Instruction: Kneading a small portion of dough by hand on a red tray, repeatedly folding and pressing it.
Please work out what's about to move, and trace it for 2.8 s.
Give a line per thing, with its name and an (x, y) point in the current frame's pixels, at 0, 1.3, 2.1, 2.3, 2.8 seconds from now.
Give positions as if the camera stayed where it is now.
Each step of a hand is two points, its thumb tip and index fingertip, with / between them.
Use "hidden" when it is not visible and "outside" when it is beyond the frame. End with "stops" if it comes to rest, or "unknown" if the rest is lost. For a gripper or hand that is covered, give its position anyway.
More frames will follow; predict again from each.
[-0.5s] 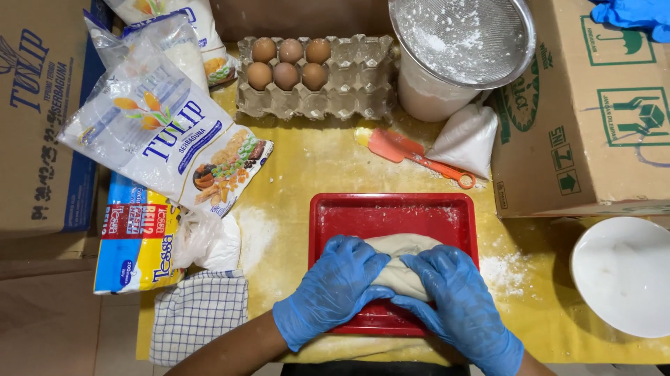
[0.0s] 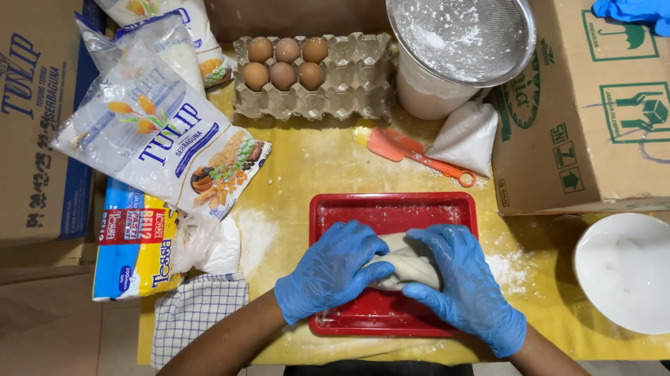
lump of white dough: (404, 262) (393, 265) (422, 300) (437, 322) (439, 297)
left hand: (390, 271)/(376, 259) (410, 328)/(394, 246) (410, 338)/(412, 277) (430, 346)/(430, 296) (383, 268)/(399, 245)
right hand: (402, 291)/(408, 240) (391, 314)/(398, 251) (493, 238)/(418, 237) (480, 227)/(413, 231) (508, 293)/(422, 262)

